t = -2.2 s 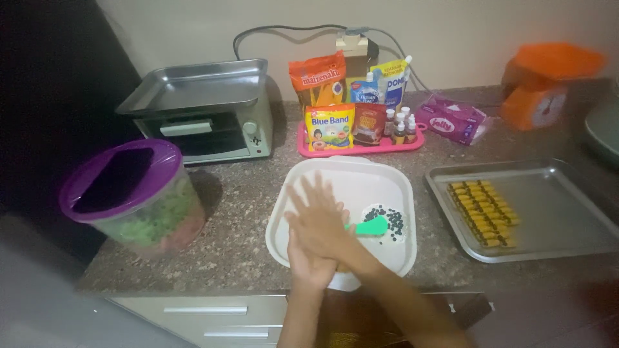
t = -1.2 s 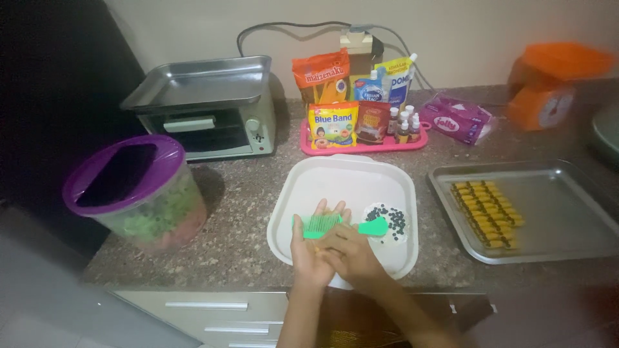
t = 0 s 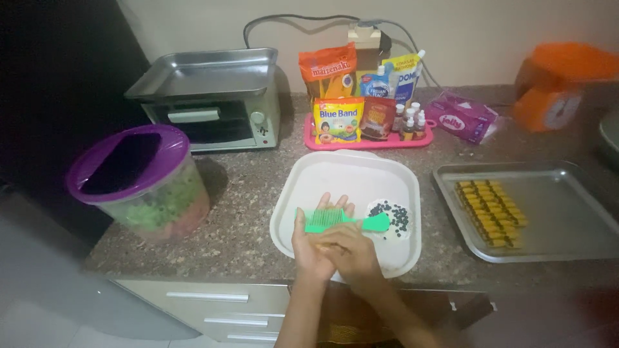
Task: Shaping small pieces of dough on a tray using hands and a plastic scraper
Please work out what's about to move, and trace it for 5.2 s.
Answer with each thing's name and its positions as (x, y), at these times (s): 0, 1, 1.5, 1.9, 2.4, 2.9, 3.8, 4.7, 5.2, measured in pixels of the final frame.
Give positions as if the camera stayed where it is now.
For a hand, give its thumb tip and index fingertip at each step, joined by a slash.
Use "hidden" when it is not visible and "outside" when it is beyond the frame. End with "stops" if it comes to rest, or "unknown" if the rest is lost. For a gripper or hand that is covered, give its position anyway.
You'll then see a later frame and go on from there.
green plastic comb: (343, 220) (343, 219) (354, 220) (363, 219) (361, 212) (384, 225) (362, 225) stops
small yellow dough piece: (323, 246) (321, 248) hidden hidden hidden hidden (346, 252) (343, 247) (338, 245)
left hand: (299, 209)/(329, 194) (301, 209)/(329, 195) (294, 208)/(323, 186) (350, 218)/(338, 184) (307, 207)/(323, 184) (322, 212)/(336, 186) (312, 212)/(342, 196) stops
right hand: (324, 246)/(315, 242) (322, 235)/(316, 225) (295, 199)/(285, 180) (306, 200)/(301, 173) (313, 224)/(306, 191) (324, 209)/(319, 175) (353, 254)/(345, 252) (344, 248)/(337, 241) (338, 248)/(331, 243)

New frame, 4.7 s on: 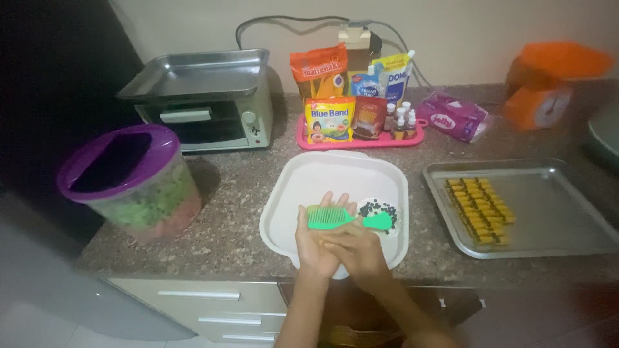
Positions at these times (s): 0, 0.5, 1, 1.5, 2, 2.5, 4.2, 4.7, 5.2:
green plastic comb: (346, 219) (346, 220) (348, 223) (345, 221) (345, 223) (344, 223) (347, 229) (348, 226) (364, 227)
left hand: (301, 206)/(331, 195) (299, 210)/(328, 196) (301, 209)/(329, 197) (300, 210)/(329, 197) (302, 208)/(329, 196) (302, 209)/(331, 196) (285, 200)/(322, 185) (293, 210)/(327, 196) (297, 214)/(324, 194)
right hand: (328, 245)/(322, 238) (322, 244)/(315, 239) (324, 249)/(321, 248) (313, 245)/(312, 238) (326, 245)/(322, 242) (327, 244)/(326, 242) (309, 221)/(304, 188) (309, 200)/(298, 173) (300, 210)/(299, 182)

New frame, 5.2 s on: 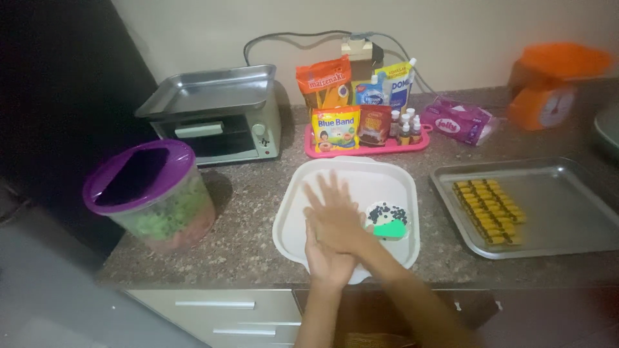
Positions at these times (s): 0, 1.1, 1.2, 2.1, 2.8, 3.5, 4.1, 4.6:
green plastic comb: (372, 230) (361, 228) (369, 229) (362, 229) (365, 237) (361, 234) stops
small yellow dough piece: hidden hidden (336, 249) hidden hidden (338, 225) (337, 223) hidden
left hand: (307, 220)/(332, 199) (343, 223)/(336, 193) (302, 215)/(330, 195) (307, 221)/(318, 197) (311, 212)/(343, 199) (322, 218)/(341, 205) (323, 220)/(344, 206) (324, 214)/(353, 201)
right hand: (310, 216)/(307, 189) (302, 214)/(303, 183) (305, 209)/(306, 180) (311, 224)/(306, 187) (317, 200)/(321, 171) (333, 231)/(333, 216) (329, 229)/(334, 217) (328, 187)/(334, 182)

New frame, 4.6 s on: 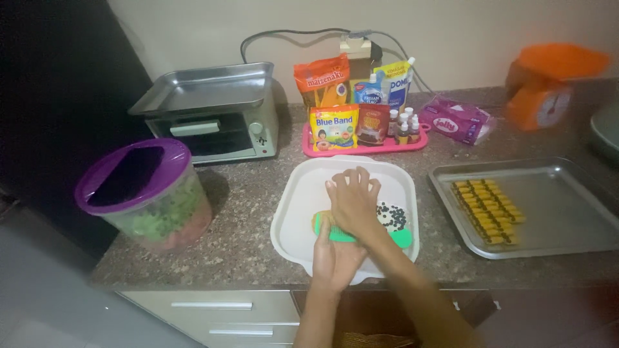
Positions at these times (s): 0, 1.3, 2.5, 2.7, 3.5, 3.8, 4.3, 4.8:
green plastic comb: (361, 234) (362, 234) (350, 222) (349, 221) (348, 222) (347, 223) (349, 222) (358, 230)
small yellow dough piece: hidden (341, 222) (328, 221) (328, 221) (327, 222) (327, 222) (328, 223) hidden
left hand: (325, 215)/(354, 202) (329, 218)/(346, 206) (313, 221)/(327, 203) (312, 222)/(323, 204) (312, 221)/(322, 204) (311, 221)/(321, 204) (312, 222)/(323, 204) (327, 218)/(341, 203)
right hand: (328, 187)/(335, 182) (345, 231)/(344, 223) (377, 215)/(376, 209) (401, 220)/(397, 220) (391, 227)/(392, 229) (390, 232)/(387, 231) (396, 231)/(395, 232) (339, 231)/(340, 229)

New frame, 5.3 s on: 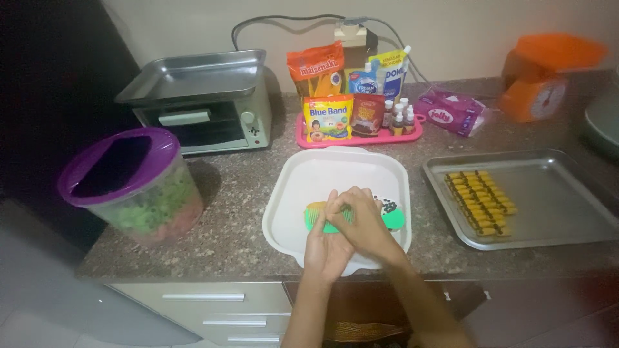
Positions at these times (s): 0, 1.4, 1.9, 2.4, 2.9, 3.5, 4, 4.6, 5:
green plastic comb: (352, 221) (341, 214) (354, 222) (355, 223) (355, 221) (390, 221) (458, 236) (470, 236) (470, 236)
small yellow dough piece: hidden (320, 214) (333, 214) (335, 215) (338, 212) (378, 210) (519, 206) (521, 213) (514, 213)
left hand: (321, 206)/(340, 191) (305, 212)/(315, 195) (319, 208)/(334, 199) (323, 210)/(340, 198) (324, 209)/(338, 195) (357, 202)/(376, 191) (423, 208)/(449, 202) (436, 206)/(462, 203) (436, 207)/(462, 203)
right hand: (329, 217)/(333, 217) (392, 204)/(394, 199) (330, 210)/(332, 212) (332, 214)/(333, 217) (343, 218)/(339, 212) (378, 217)/(378, 209) (515, 207)/(516, 198) (530, 217)/(527, 216) (523, 216)/(526, 213)

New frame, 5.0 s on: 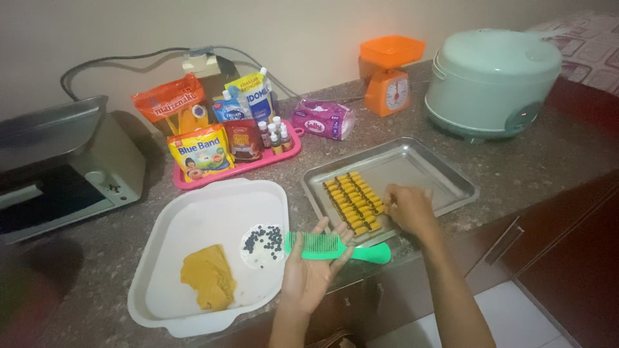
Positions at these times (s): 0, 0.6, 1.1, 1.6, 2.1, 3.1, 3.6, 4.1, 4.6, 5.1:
green plastic comb: (337, 249) (239, 245) (194, 255) (200, 259) (200, 261) (197, 262) (197, 266) (195, 265) stops
small yellow dough piece: hidden hidden hidden hidden hidden (231, 286) (179, 299) (176, 300) stops
left hand: (299, 230)/(326, 218) (187, 244)/(216, 218) (147, 268)/(168, 240) (152, 272)/(176, 243) (153, 274)/(177, 246) (150, 277)/(173, 247) (152, 271)/(179, 243) (146, 275)/(169, 246) (142, 279)/(162, 250) (144, 278)/(163, 249)
right hand: (389, 209)/(389, 206) (327, 231)/(323, 226) (233, 269)/(217, 261) (230, 272)/(210, 272) (249, 276)/(232, 281) (235, 285)/(235, 287) (171, 303)/(175, 299) (212, 283)/(203, 286) (237, 268)/(218, 267) (246, 272)/(236, 278)

